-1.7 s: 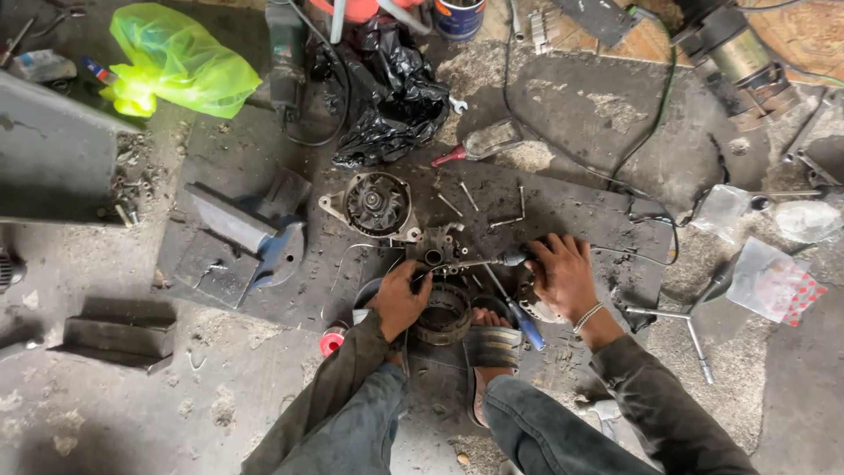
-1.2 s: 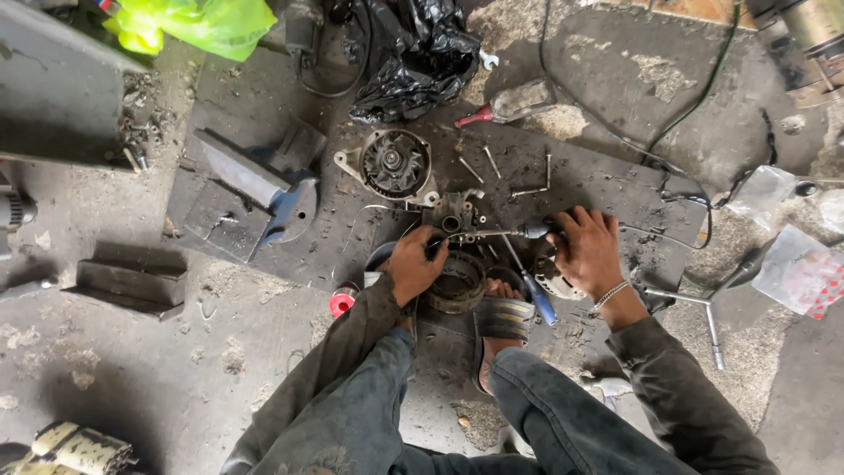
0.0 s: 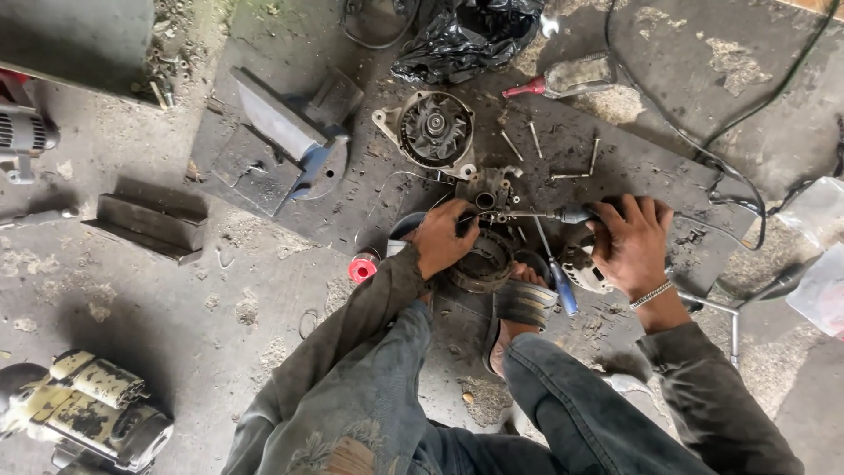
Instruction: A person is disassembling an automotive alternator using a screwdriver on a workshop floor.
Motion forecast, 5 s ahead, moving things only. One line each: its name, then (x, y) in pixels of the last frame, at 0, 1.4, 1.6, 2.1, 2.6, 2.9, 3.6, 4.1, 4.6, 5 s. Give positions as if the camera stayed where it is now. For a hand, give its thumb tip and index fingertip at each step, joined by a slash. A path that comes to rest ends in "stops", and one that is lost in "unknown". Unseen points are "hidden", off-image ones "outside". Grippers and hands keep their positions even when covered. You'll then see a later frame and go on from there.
left hand: (476, 218)/(475, 207) (477, 218)/(475, 207) (476, 217)/(477, 207) (478, 217)/(476, 206) (477, 219)/(478, 211) (477, 219)/(479, 211) (481, 215)/(478, 204) (495, 269)/(480, 239) (479, 299)/(487, 271) (479, 297)/(491, 265)

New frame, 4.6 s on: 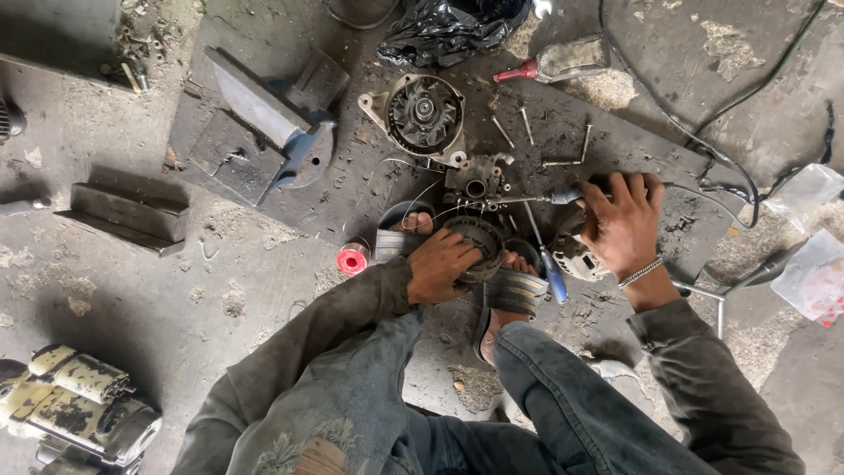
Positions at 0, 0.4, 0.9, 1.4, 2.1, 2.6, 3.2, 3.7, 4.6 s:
blue-handled soldering iron: (564, 195) (564, 199) (561, 207) (555, 220) stops
alternator stator ring: (472, 248) (472, 249) (474, 260) (471, 274) (470, 279) (469, 279) (467, 279) (469, 280) (474, 283)
left hand: (472, 287)/(479, 258) (471, 285)/(483, 252) (471, 302)/(475, 260) (463, 313)/(469, 271) (464, 316)/(465, 273) (462, 317)/(463, 272) (463, 317)/(463, 272) (467, 320)/(468, 277) (474, 318)/(486, 274)
right hand: (583, 199)/(584, 189) (580, 205)/(585, 192) (578, 214)/(582, 202) (572, 229)/(574, 217) (568, 229)/(570, 217) stops

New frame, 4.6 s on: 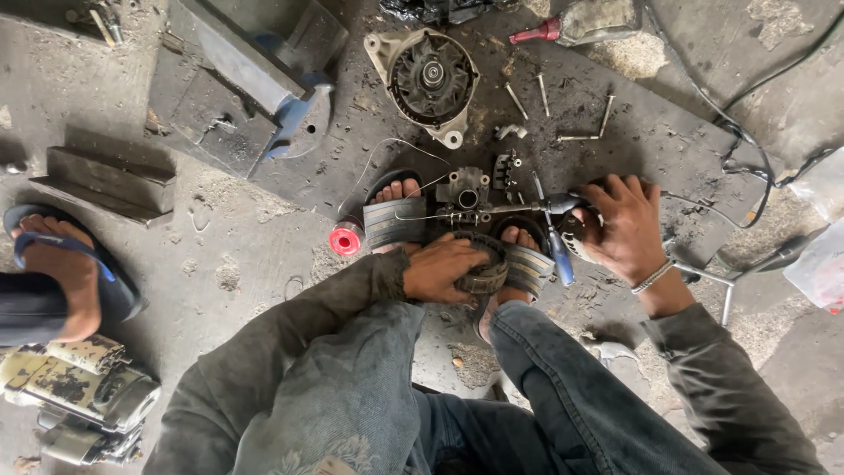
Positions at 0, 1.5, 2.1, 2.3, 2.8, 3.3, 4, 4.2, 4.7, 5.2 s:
blue-handled soldering iron: (563, 202) (683, 112) stops
alternator stator ring: (479, 265) (468, 264) (456, 263) stops
alternator rectifier and brush holder assembly: (467, 194) (452, 204) (433, 220) (435, 215) (444, 218) (449, 219) (457, 214) (461, 217) (459, 213) (455, 207)
left hand: (477, 301)/(491, 256) (469, 308)/(452, 236) (464, 300)/(453, 235) (465, 264)/(448, 231) (484, 194)/(473, 191) (482, 191)/(461, 195) (482, 194)/(449, 197) (480, 196)/(450, 197) (481, 189)/(453, 194) (457, 161)/(451, 170)
right hand: (578, 211)/(581, 201) (473, 190)/(479, 168) (468, 200)/(477, 167) (460, 198)/(461, 178) (472, 232)/(473, 203) (475, 236)/(477, 206) (480, 251)/(489, 231) (475, 245)/(488, 216) (468, 237)/(477, 209) (474, 224)/(479, 194)

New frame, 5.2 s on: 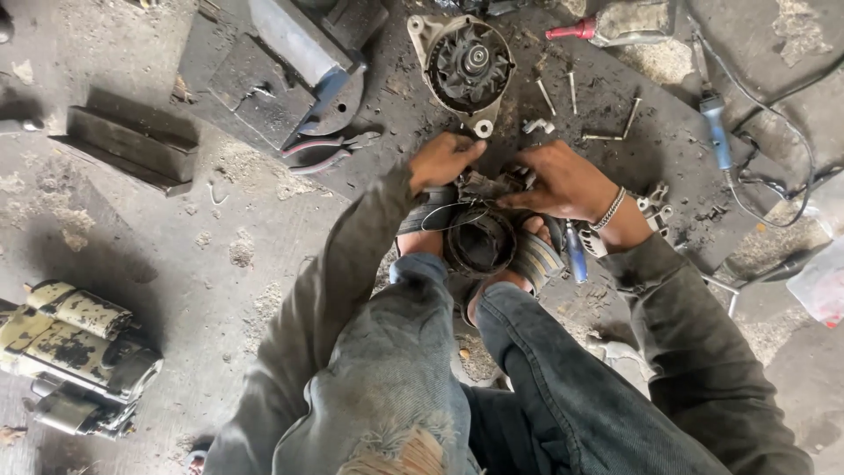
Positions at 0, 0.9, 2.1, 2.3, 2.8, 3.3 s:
blue-handled soldering iron: (713, 113) (713, 113) (707, 112) (709, 129) (701, 174) (660, 209)
alternator rectifier and brush holder assembly: (488, 189) (491, 169) (496, 187) stops
left hand: (487, 146)/(476, 157) (482, 234)/(486, 216) (461, 288)/(480, 233) (461, 289)/(477, 227) (468, 282)/(478, 223) (475, 201)/(475, 173)
right hand: (502, 208)/(508, 179) (495, 157)/(509, 147) (705, 144)/(735, 141) (705, 150)/(721, 150) (707, 189)/(699, 189) (677, 219)/(672, 206)

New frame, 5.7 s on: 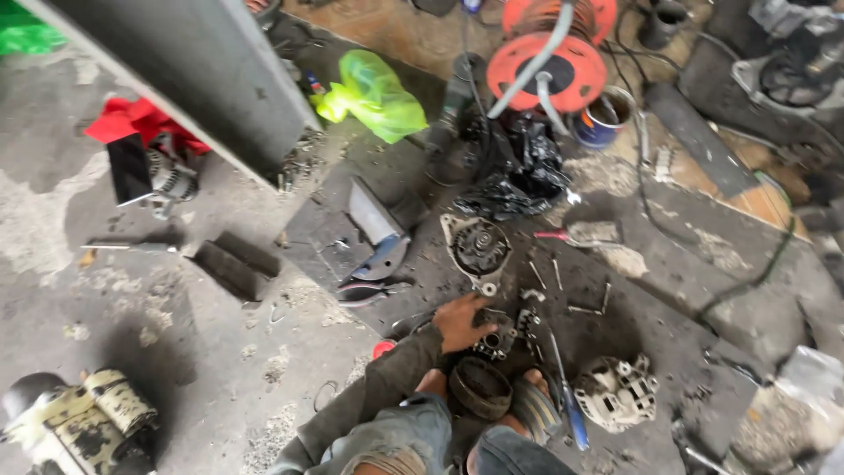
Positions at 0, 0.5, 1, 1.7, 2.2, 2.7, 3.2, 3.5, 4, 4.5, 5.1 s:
blue-handled soldering iron: hidden (666, 315) (624, 331) (619, 344) (583, 370) (539, 383) (539, 383) (540, 380) (545, 372) stops
thin solder wire: hidden hidden hidden hidden (458, 312) (451, 297) stops
left hand: (497, 329)/(495, 299) (502, 341)/(496, 302) (499, 347)/(494, 303) (504, 330)/(492, 307) (460, 302)/(458, 294) (466, 334)/(467, 326) (472, 336)/(473, 332) (472, 337)/(473, 333) (475, 335)/(475, 332) stops

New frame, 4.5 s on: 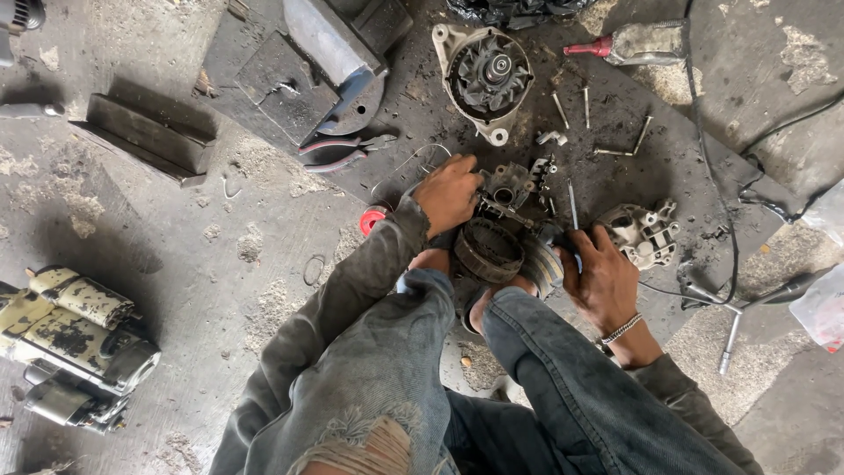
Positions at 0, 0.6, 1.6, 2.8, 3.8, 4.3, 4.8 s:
blue-handled soldering iron: (554, 235) (556, 234) (574, 262) (559, 253) (554, 236) stops
left hand: (477, 194)/(475, 191) (476, 193)/(473, 192) (507, 198)/(502, 160) (517, 174)/(502, 149) (471, 194)/(472, 190) stops
right hand: (558, 249)/(567, 240) (557, 242)/(567, 234) (573, 280)/(583, 275) (560, 265)/(566, 260) (564, 254)/(566, 249) (568, 248)/(568, 245) (569, 248)/(565, 244)

